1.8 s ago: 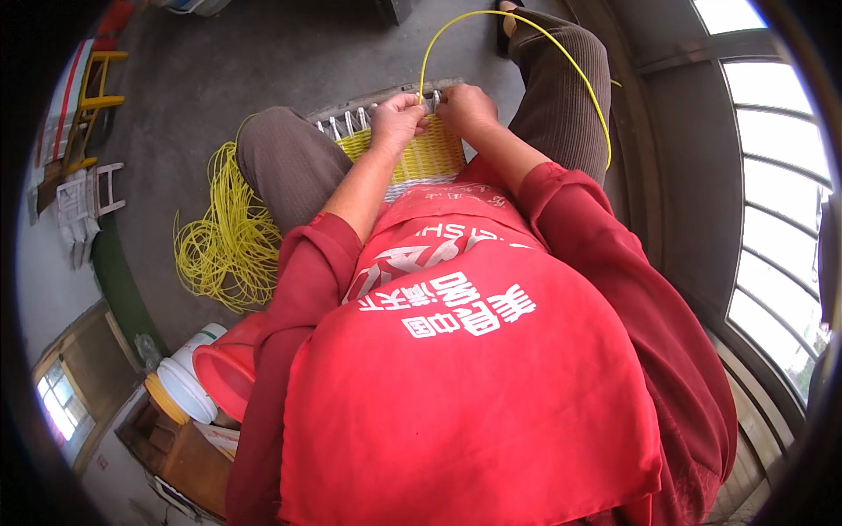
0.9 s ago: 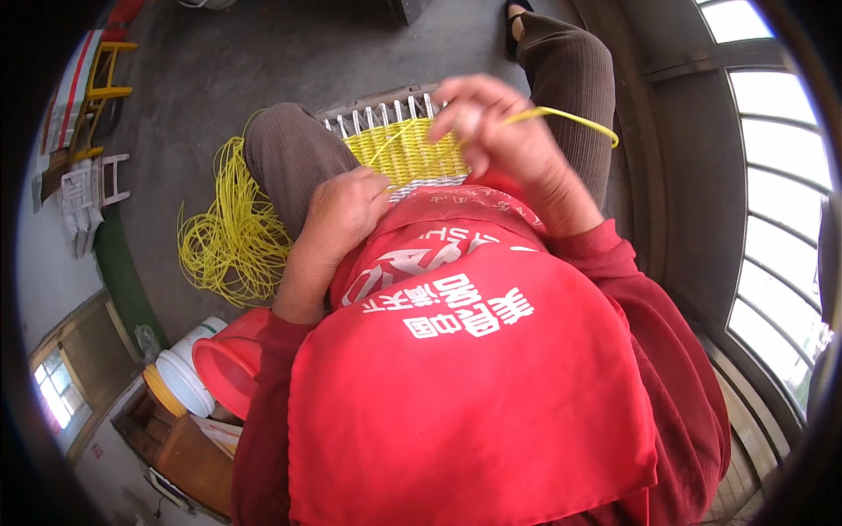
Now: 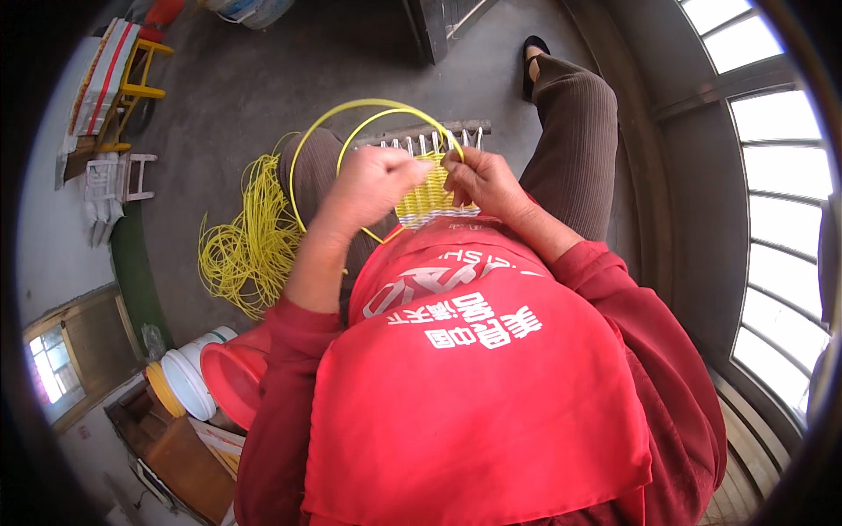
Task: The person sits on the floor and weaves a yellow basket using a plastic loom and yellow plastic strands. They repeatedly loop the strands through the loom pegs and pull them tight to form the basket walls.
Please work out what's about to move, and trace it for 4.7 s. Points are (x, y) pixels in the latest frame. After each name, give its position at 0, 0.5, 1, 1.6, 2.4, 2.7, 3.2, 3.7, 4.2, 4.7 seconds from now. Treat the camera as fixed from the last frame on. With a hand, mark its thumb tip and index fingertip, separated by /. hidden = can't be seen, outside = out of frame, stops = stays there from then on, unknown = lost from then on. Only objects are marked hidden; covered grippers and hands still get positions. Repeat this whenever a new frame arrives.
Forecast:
yellow plastic strand: (345, 107) (293, 82) (355, 130) (346, 133) (369, 135) (380, 131) (392, 130) (397, 105) (366, 121) (364, 116)
loom with yellow and white weave: (424, 184) (424, 184) (424, 184) (424, 184) (435, 182) stops
left hand: (422, 161)/(416, 172) (372, 60)/(381, 51) (423, 172)/(423, 156) (449, 156)/(458, 149) (438, 149)/(435, 153) (440, 149)/(440, 152) (444, 146)/(443, 148) (461, 145)/(460, 152) (462, 141)/(462, 146) (457, 158)/(462, 152)
right hand: (450, 165)/(445, 172) (441, 204)/(437, 195) (467, 142)/(459, 153) (450, 172)/(446, 181) (473, 146)/(474, 149) (468, 146)/(465, 150) (470, 145)/(466, 147) (472, 153)/(465, 154) (474, 151)/(470, 154) (484, 141)/(482, 141)

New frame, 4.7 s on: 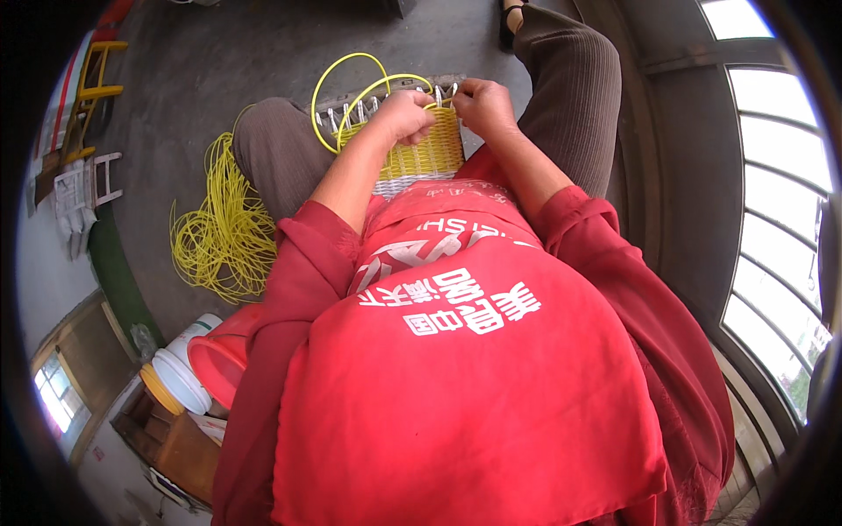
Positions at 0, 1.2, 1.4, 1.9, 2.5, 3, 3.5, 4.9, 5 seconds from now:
yellow plastic strand: (322, 79) (567, 131) (563, 116) (604, 121) (606, 137) (583, 119) (592, 129) (580, 140) (581, 136)
left hand: (428, 116)/(434, 109) (397, 113)/(397, 89) (396, 97)/(396, 94) (404, 109)/(403, 101) (418, 123)/(417, 97) (417, 128)/(418, 104) (411, 124)/(412, 114) (445, 98)/(445, 100) (446, 99)/(445, 101)
right hand: (458, 96)/(456, 96) (470, 106)/(475, 87) (483, 110)/(482, 110) (670, 148)/(671, 147) (473, 137)/(475, 131) (452, 100)/(454, 100) (462, 109)/(459, 115) (458, 93)/(456, 99) (458, 93)/(457, 99)

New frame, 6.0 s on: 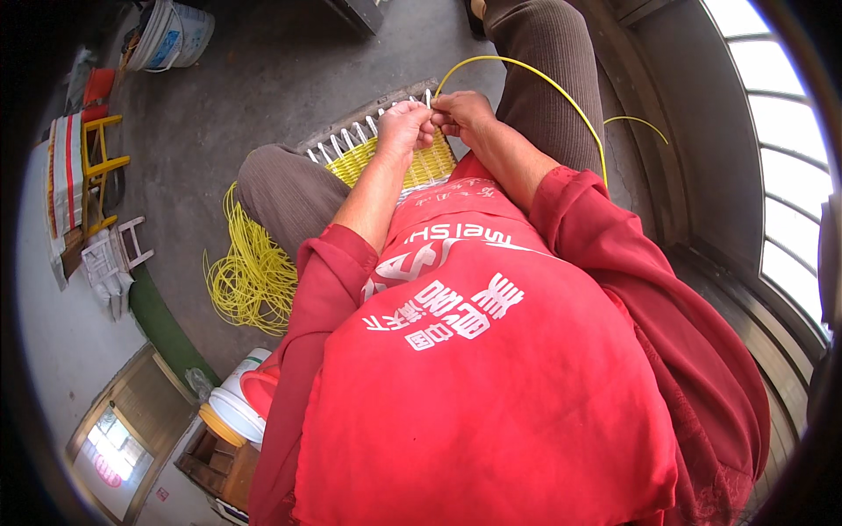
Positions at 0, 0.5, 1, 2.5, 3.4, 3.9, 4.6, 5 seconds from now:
yellow plastic strand: (568, 97) (567, 91) (565, 96) (552, 89) (539, 97) (534, 93) (528, 110) (519, 113)
left hand: (429, 111)/(428, 112) (424, 114)/(429, 112) (414, 106)/(419, 104) (425, 105)/(426, 108) (417, 115)/(418, 113) (417, 119)/(422, 117) (426, 159)/(431, 155) (422, 166)/(427, 170)
right hand: (433, 100)/(433, 104) (430, 101)/(427, 106) (426, 109)/(425, 109) (423, 110)/(425, 112) (427, 107)/(428, 111) (425, 104)/(434, 110) (411, 106)/(418, 121) (407, 119)/(415, 124)

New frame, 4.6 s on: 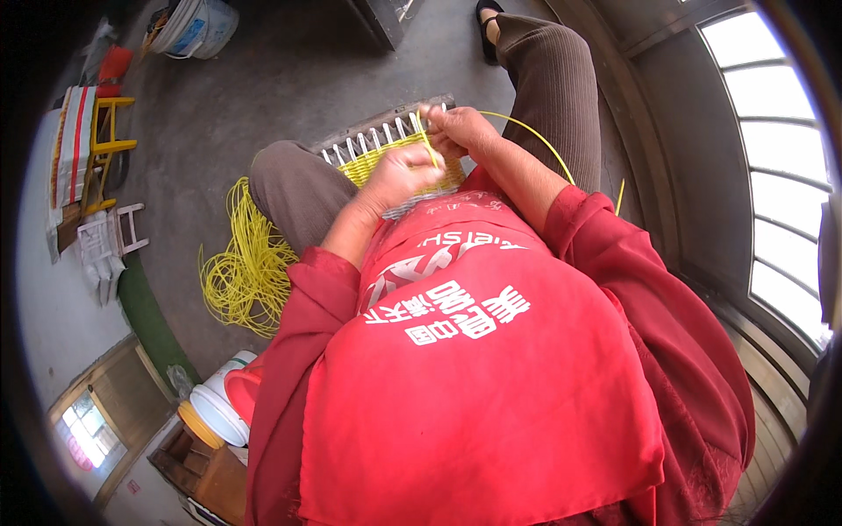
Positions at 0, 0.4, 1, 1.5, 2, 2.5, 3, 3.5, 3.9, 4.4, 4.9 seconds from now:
yellow plastic strand: (533, 130) (525, 132) (512, 140) (285, 131) (168, 321) (233, 252) (256, 218) (223, 215) (297, 232) (459, 140) (450, 161)
loom with yellow and white weave: (401, 160) (399, 159) (393, 180) (394, 172) stops
left hand: (436, 168)/(440, 165) (432, 175)/(436, 180) (415, 133)/(416, 141) (209, 195)/(234, 187) (166, 348)/(161, 328) (141, 310)/(144, 301) (156, 287)/(162, 280) (123, 297)/(127, 286) (247, 189)/(267, 168) (444, 180)/(448, 191) (444, 178)/(446, 192)
right hand: (424, 119)/(430, 134) (421, 130)/(427, 136) (417, 167)/(416, 165) (383, 134)/(396, 142) (363, 179)/(373, 169) (457, 106)/(460, 96) (438, 121)/(443, 124) (448, 88)/(452, 94) (318, 100)/(310, 110) (458, 69)/(438, 76) (452, 89)/(464, 86)

